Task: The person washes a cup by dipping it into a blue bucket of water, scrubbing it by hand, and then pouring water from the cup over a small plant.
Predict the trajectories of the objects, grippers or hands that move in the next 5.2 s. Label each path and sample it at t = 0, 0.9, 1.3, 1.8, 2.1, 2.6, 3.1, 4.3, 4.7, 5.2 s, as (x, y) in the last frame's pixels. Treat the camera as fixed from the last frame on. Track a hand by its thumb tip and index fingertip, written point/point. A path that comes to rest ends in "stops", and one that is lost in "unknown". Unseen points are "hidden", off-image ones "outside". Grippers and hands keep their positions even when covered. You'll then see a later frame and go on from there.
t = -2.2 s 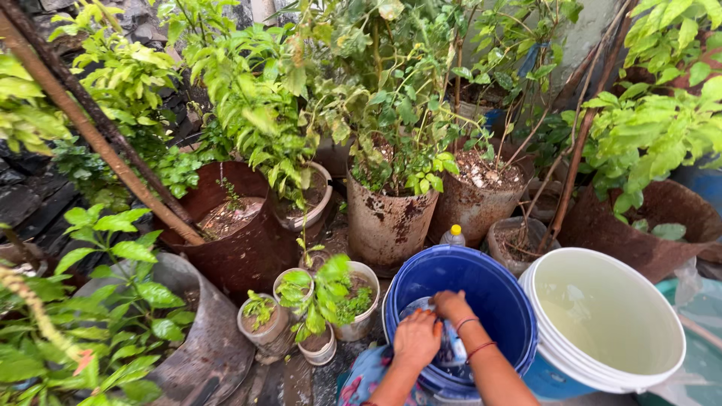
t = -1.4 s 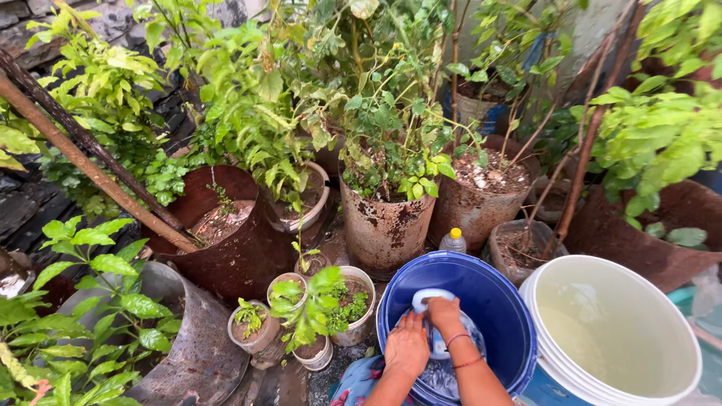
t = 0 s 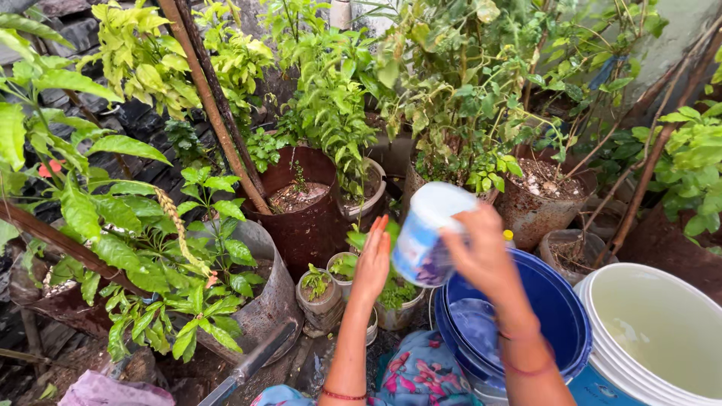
small white and blue plastic cup: (433, 235) (498, 298) (495, 348) (489, 310) (498, 278) (530, 275) (496, 255) (492, 287) (513, 285) (410, 309)
left hand: (384, 235)/(383, 219) (485, 296)/(477, 280) (491, 328)/(477, 322) (492, 317)/(483, 307) (491, 306)/(483, 290) (492, 233)/(498, 217) (478, 234)/(475, 225) (489, 299)/(478, 278) (432, 254)/(431, 244) (357, 251)/(364, 246)
right hand: (447, 232)/(455, 218) (487, 277)/(493, 266) (471, 323)/(471, 320) (478, 303)/(478, 295) (496, 278)/(500, 271) (526, 258)/(559, 255) (484, 242)/(488, 234) (485, 298)/(481, 286) (517, 259)/(533, 250) (395, 312)/(397, 296)

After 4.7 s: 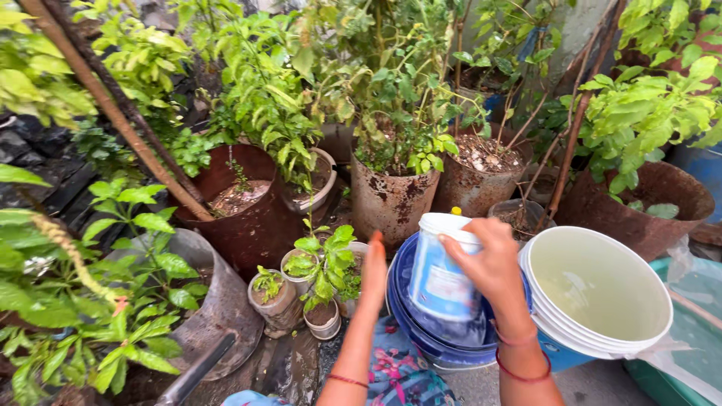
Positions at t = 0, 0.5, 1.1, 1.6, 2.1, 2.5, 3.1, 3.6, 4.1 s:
small white and blue plastic cup: (446, 268) (353, 304) (336, 250) (457, 283) (439, 319) (444, 280) (426, 235) (306, 211) (450, 282)
left hand: (379, 242)/(378, 231) (301, 249)/(309, 242) (311, 185)/(323, 188) (415, 257)/(416, 249) (427, 293)/(419, 278) (428, 286)/(419, 272) (327, 198)/(324, 178) (265, 188)/(276, 197) (397, 241)/(397, 239)
right hand: (447, 242)/(462, 230) (338, 310)/(339, 292) (316, 229)/(323, 209) (448, 282)/(446, 262) (427, 307)/(419, 300) (443, 275)/(437, 264) (429, 213)/(456, 206) (293, 207)/(303, 193) (439, 269)/(437, 257)

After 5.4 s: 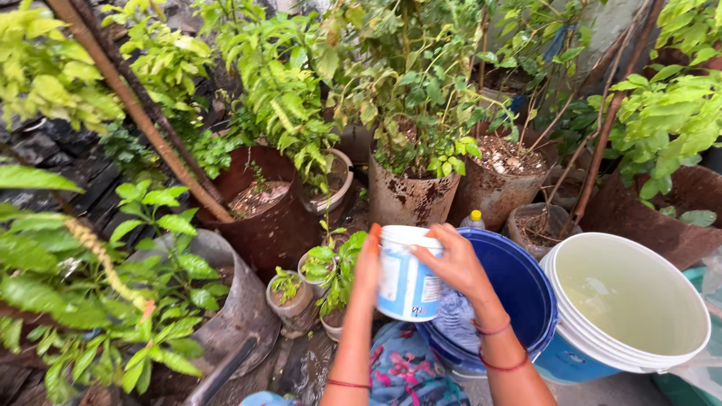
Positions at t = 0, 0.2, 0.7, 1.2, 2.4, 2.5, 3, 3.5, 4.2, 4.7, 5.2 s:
small white and blue plastic cup: (408, 273) (354, 282) (332, 232) (318, 222) (464, 316) (463, 317) (473, 269) (417, 222) (335, 250) (267, 230) (241, 222)
left hand: (374, 238)/(375, 226) (333, 252)/(340, 241) (320, 220)/(334, 212) (305, 240)/(311, 235) (453, 302)/(446, 287) (452, 300)/(446, 284) (456, 291)/(446, 276) (380, 229)/(408, 225) (360, 259)/(315, 228) (280, 243)/(285, 203) (254, 246)/(270, 197)
right hand: (415, 250)/(426, 243) (365, 244)/(356, 234) (360, 204)/(336, 211) (359, 206)/(334, 206) (450, 289)/(463, 299) (448, 288)/(463, 299) (459, 266)/(469, 256) (412, 250)/(417, 245) (358, 244)/(357, 238) (322, 232)/(317, 225) (303, 233)/(294, 231)

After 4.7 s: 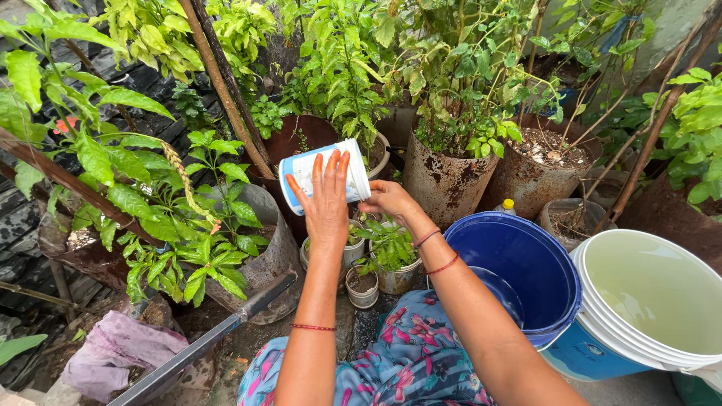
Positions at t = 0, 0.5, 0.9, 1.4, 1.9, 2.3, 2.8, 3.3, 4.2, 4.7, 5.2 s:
small white and blue plastic cup: (324, 176) (304, 164) (283, 156) (308, 151) (359, 149) (367, 145) (342, 141) (348, 151) (493, 296) (484, 309) (495, 256)
left hand: (332, 190)/(343, 151) (311, 188)/(333, 143) (296, 180)/(311, 132) (311, 175)/(338, 132) (363, 171)/(394, 132) (373, 172)/(403, 131) (349, 166)/(375, 124) (360, 168)/(384, 130) (488, 296)/(483, 259) (481, 313)/(472, 281) (494, 276)/(481, 236)
right hand: (365, 195)/(360, 189) (347, 195)/(338, 193) (321, 185)/(311, 176) (346, 171)/(339, 164) (391, 180)/(387, 172) (394, 187)/(389, 182) (362, 176)/(354, 167) (386, 169)/(384, 154) (494, 276)/(487, 267) (473, 288)/(473, 287) (489, 255)/(487, 247)

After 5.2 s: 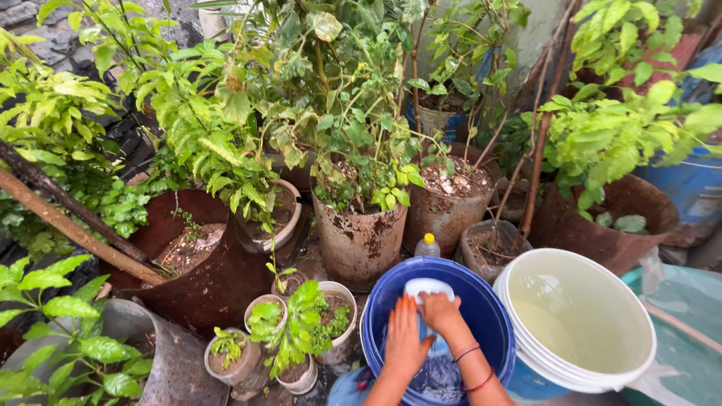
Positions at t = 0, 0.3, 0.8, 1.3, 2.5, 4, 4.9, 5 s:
small white and blue plastic cup: (430, 314) (432, 311) (427, 298) (435, 370) (484, 224) (460, 283) (427, 358) (428, 366)
left hand: (433, 340)/(409, 299) (445, 328)/(388, 275) (419, 298)/(388, 267) (432, 365)/(415, 325) (489, 234)/(469, 189) (465, 310)/(435, 270) (430, 363)/(411, 327) (430, 362)/(412, 326)
right hand: (424, 312)/(420, 301) (428, 304)/(447, 288) (405, 281)/(412, 263) (412, 349)/(419, 343) (471, 208)/(473, 205) (446, 296)/(450, 284) (412, 344)/(411, 337) (412, 344)/(412, 336)

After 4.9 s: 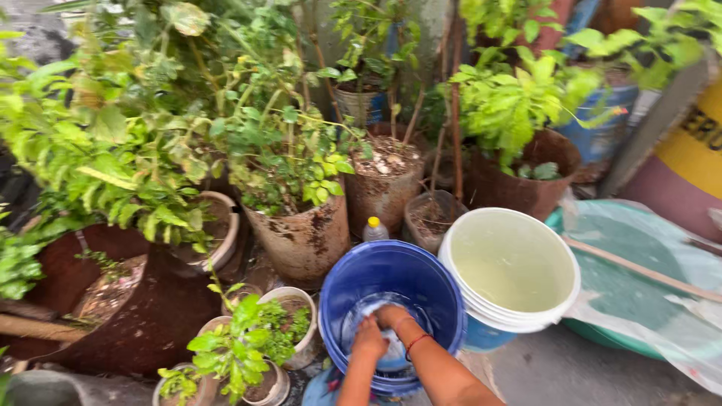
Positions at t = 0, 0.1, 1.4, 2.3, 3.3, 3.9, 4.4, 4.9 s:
small white and blue plastic cup: (387, 336) (390, 343) (431, 266) (398, 301) (417, 283) (400, 337) (427, 270) (471, 226)
left hand: (390, 340)/(367, 310) (390, 339)/(368, 308) (430, 280)/(400, 240) (401, 323)/(368, 285) (412, 288)/(388, 249) (401, 333)/(380, 300) (434, 298)/(405, 251) (450, 232)/(430, 200)
right hand: (371, 326)/(370, 319) (371, 326)/(370, 318) (424, 257)/(431, 241) (393, 302)/(390, 292) (407, 268)/(413, 257) (388, 312)/(391, 308) (422, 271)/(423, 256) (457, 201)/(480, 174)

